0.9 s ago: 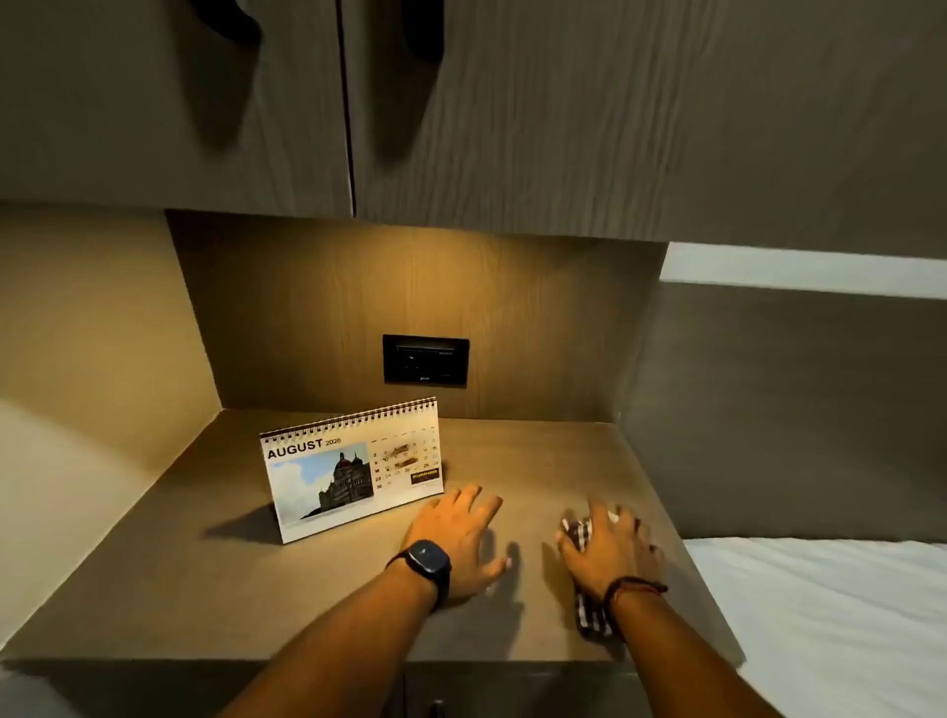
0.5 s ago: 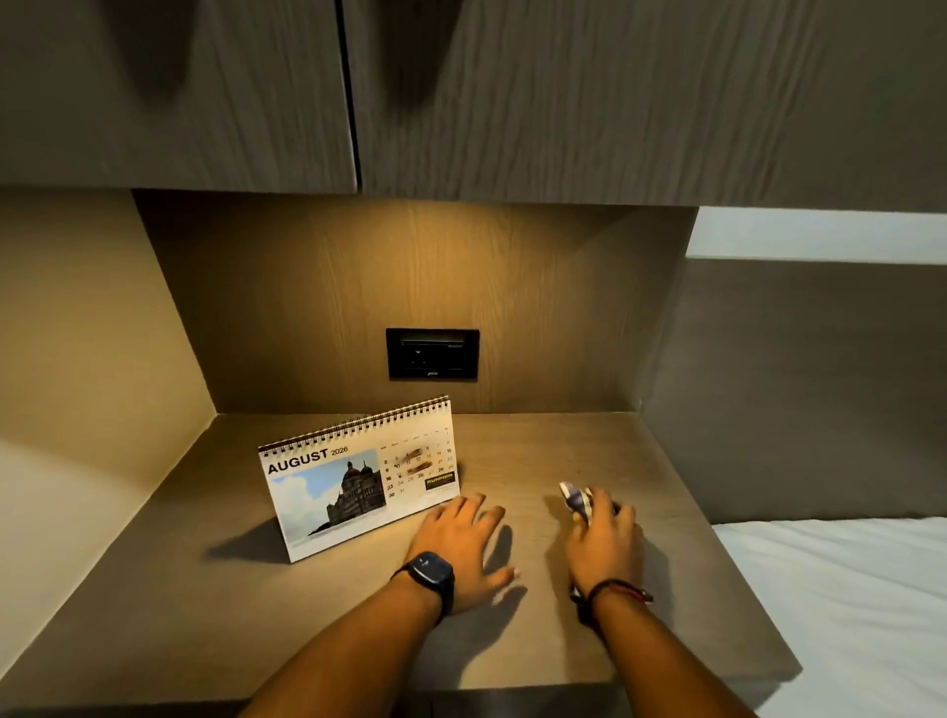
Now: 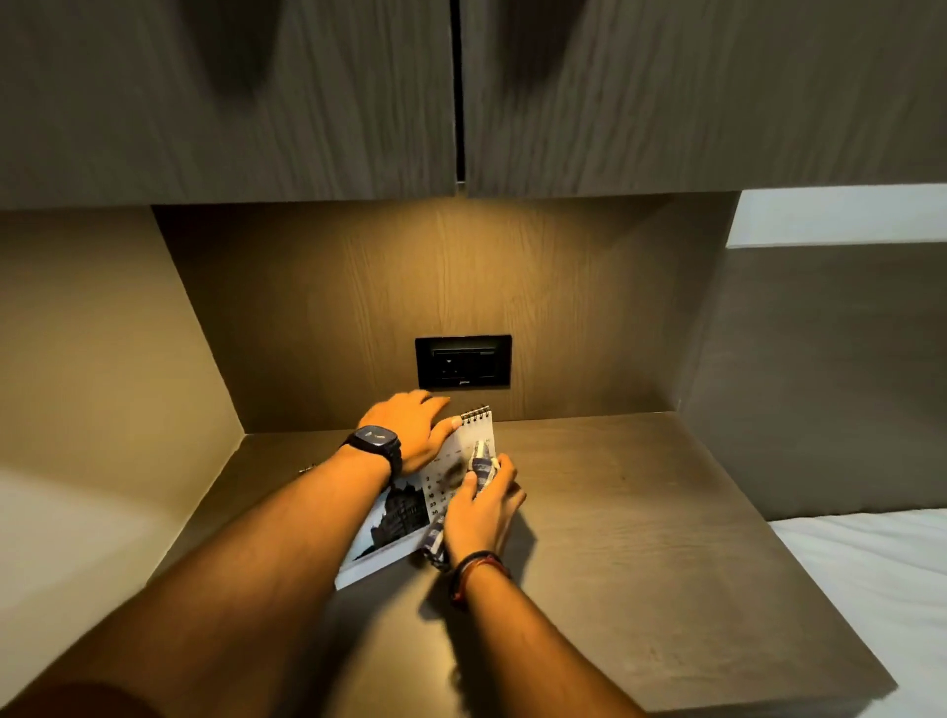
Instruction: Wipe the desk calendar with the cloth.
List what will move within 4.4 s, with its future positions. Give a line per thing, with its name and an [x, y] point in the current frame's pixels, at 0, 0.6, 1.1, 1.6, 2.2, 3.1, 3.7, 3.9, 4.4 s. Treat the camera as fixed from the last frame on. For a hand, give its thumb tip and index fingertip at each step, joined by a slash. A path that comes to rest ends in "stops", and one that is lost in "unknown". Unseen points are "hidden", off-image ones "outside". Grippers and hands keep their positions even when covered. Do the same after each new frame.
checkered cloth: [456, 511] [426, 513] [402, 545] [380, 550] [388, 530] [386, 544] [386, 520] [384, 543] [456, 528]
left hand: [456, 417]/[445, 397] [454, 423]/[444, 420] [453, 421]/[446, 412] [453, 423]/[450, 403] [458, 426]/[451, 404] [459, 429]/[453, 399] [452, 425]/[453, 401] [451, 424]/[452, 401] [455, 433]/[442, 394]
right hand: [472, 478]/[498, 454] [447, 488]/[463, 471] [431, 507]/[438, 474] [419, 515]/[427, 479] [428, 505]/[440, 477] [426, 514]/[437, 486] [433, 493]/[449, 473] [429, 514]/[436, 488] [465, 503]/[470, 471]

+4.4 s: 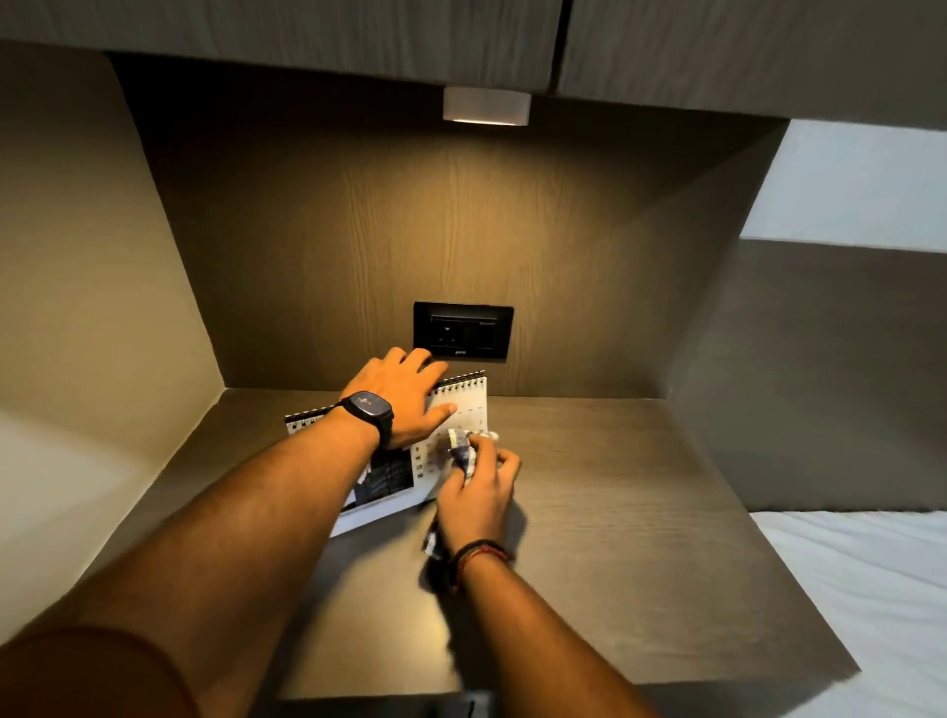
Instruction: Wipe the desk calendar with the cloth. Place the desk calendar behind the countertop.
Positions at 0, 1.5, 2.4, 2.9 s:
white spiral-bound desk calendar: [394, 456] [400, 455] [363, 426] [368, 466]
checkered cloth: [451, 496] [692, 563] stops
left hand: [454, 401]/[443, 361] [396, 423]/[318, 376] [339, 372]/[266, 347] [404, 426]/[323, 318]
right hand: [458, 473]/[465, 441] [475, 397]/[510, 379] [441, 394]/[480, 384] [500, 387]/[548, 340]

